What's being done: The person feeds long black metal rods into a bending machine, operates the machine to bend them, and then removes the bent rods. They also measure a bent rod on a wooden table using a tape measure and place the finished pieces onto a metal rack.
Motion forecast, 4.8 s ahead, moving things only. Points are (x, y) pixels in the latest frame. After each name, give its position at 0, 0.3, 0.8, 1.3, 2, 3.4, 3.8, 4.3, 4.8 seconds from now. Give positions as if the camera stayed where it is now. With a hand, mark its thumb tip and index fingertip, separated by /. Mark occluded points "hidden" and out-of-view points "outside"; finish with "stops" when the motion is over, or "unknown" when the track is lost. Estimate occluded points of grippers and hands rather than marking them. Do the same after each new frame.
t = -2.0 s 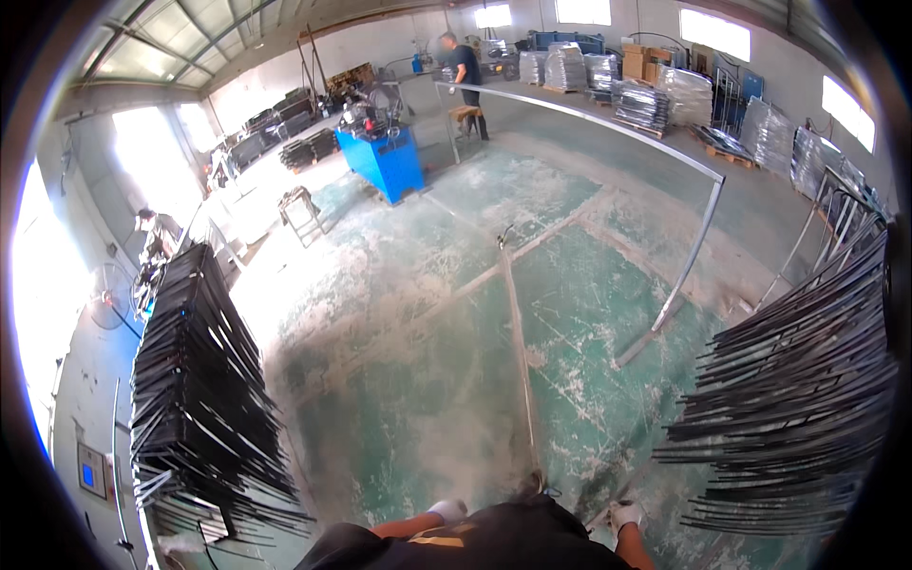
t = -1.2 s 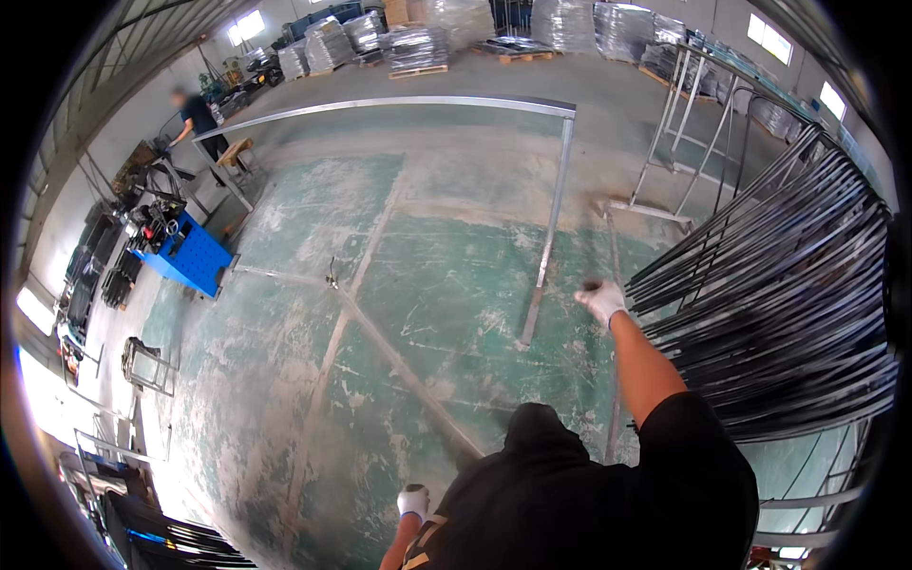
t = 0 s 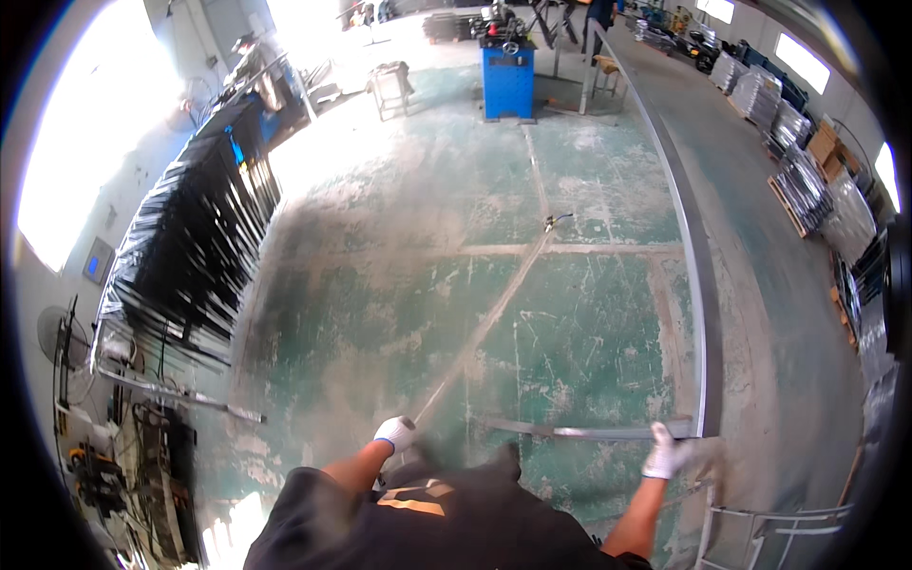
silver square-tube metal rack: (681, 199) (598, 209) (464, 213) (447, 189) (388, 182) (451, 149) (478, 111) (492, 70) (422, 149)
left hand: (415, 430)/(411, 428) (414, 449)/(412, 444) (308, 463)/(309, 461) (292, 466)/(294, 462) (255, 414)/(257, 411) (369, 193)/(377, 196) (395, 148)/(387, 150) (351, 144)/(351, 149) (310, 166)/(300, 163)
right hand: (655, 425)/(682, 413) (520, 395)/(548, 381) (377, 350)/(377, 327) (336, 345)/(337, 324) (283, 308)/(286, 290) (464, 89)/(448, 99) (508, 61)/(504, 63) (509, 44)/(506, 44) (491, 56)/(481, 58)

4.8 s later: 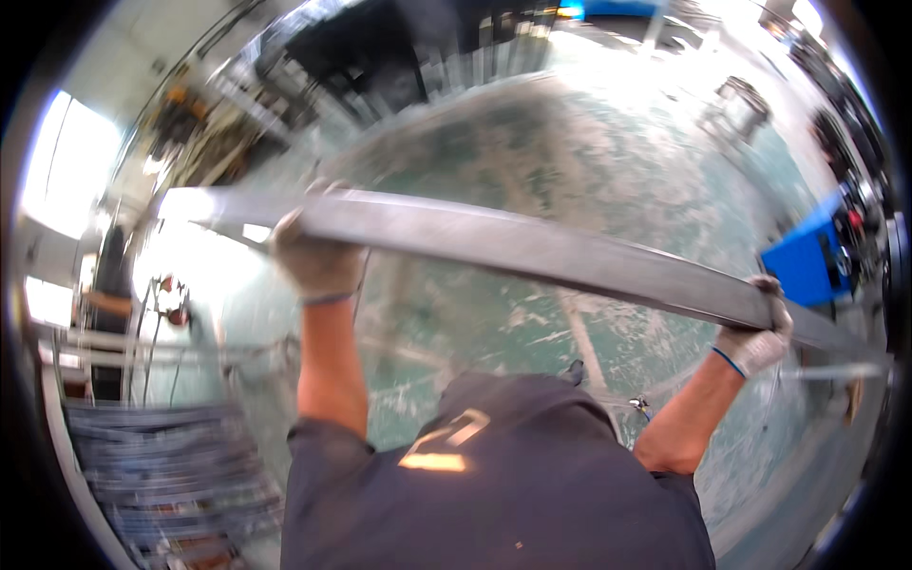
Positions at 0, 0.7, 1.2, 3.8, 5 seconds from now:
silver square-tube metal rack: (570, 259) (430, 215) (410, 231) hidden hidden
left hand: (295, 224)/(318, 186) (235, 178)/(247, 164) (220, 195)/(232, 185) (163, 303)/(163, 305) (126, 311)/(127, 311)
right hand: (779, 303)/(772, 279) (621, 230)/(615, 215) (538, 233)/(546, 221) (104, 293)/(107, 287) (105, 278)/(107, 273)

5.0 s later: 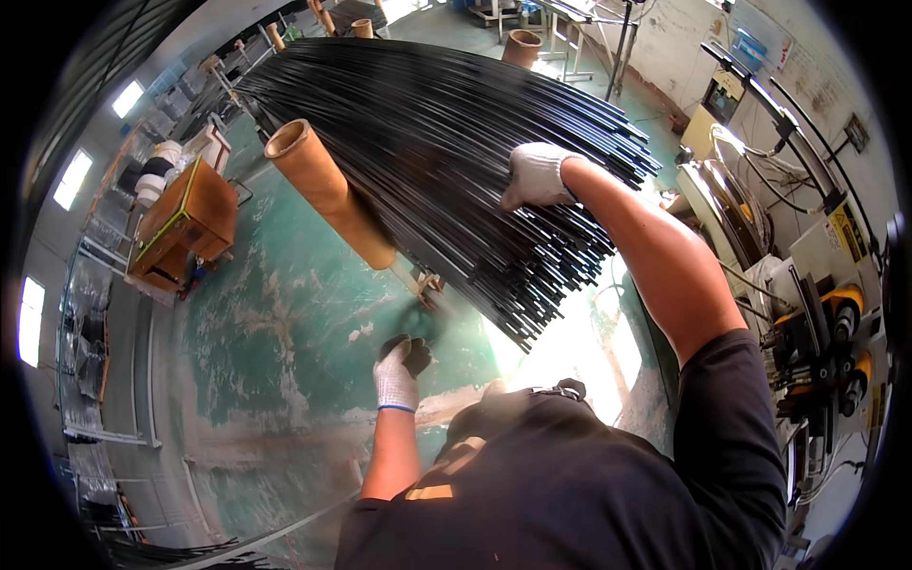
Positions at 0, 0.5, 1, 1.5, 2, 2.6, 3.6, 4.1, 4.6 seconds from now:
bunch of long black metal rods: hidden (524, 162) (546, 214) (527, 267) (534, 275) (664, 365) (721, 441) (771, 435) (787, 350)
left hand: (404, 343)/(406, 336) (414, 254)/(422, 243) (456, 145)/(482, 153) (468, 198)/(481, 198) (488, 208)/(506, 211) (495, 206)/(499, 215) (618, 277)/(633, 290) (806, 324)/(808, 331) (870, 264)/(870, 279)
right hand: (511, 205)/(531, 196) (570, 218)/(597, 213) (736, 385)/(751, 380) (696, 344)/(697, 329) (654, 295)/(657, 299) (786, 488)/(788, 481) (771, 499)/(779, 494) (748, 500)/(754, 492) (721, 442)/(724, 439)

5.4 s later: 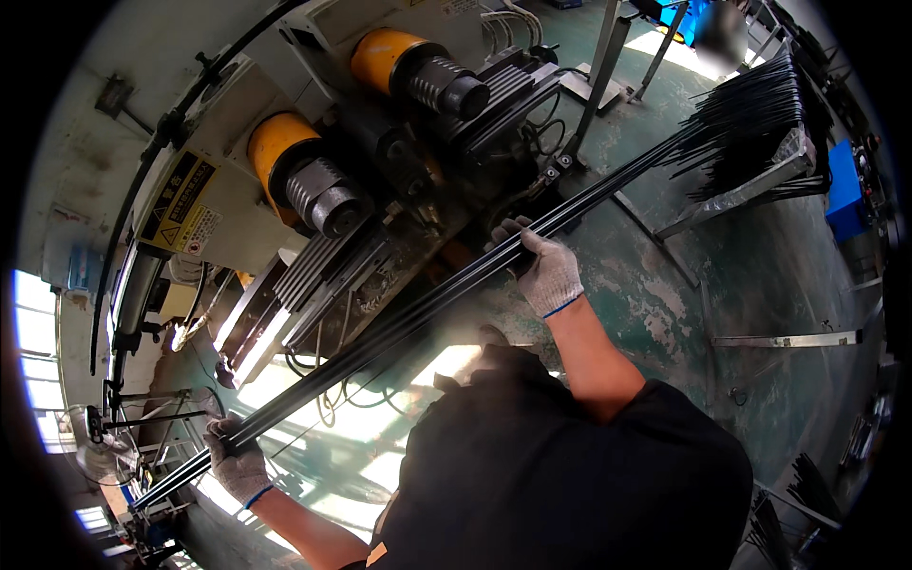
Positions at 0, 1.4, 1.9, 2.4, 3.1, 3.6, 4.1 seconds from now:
bunch of long black metal rods: (392, 328) (355, 243) (376, 213) (400, 187) (371, 218) (313, 277) (313, 300)
left hand: (204, 435)/(210, 426) (221, 363)/(223, 355) (241, 344)/(246, 335) (221, 372)/(223, 357) (206, 398)/(208, 389) (208, 437)/(210, 427) (204, 475)/(202, 460)
right hand: (529, 225)/(520, 219) (441, 130)/(430, 148) (430, 141)/(425, 159) (448, 139)/(443, 155) (432, 145)/(436, 159) (469, 126)/(464, 135) (531, 266)/(528, 247)

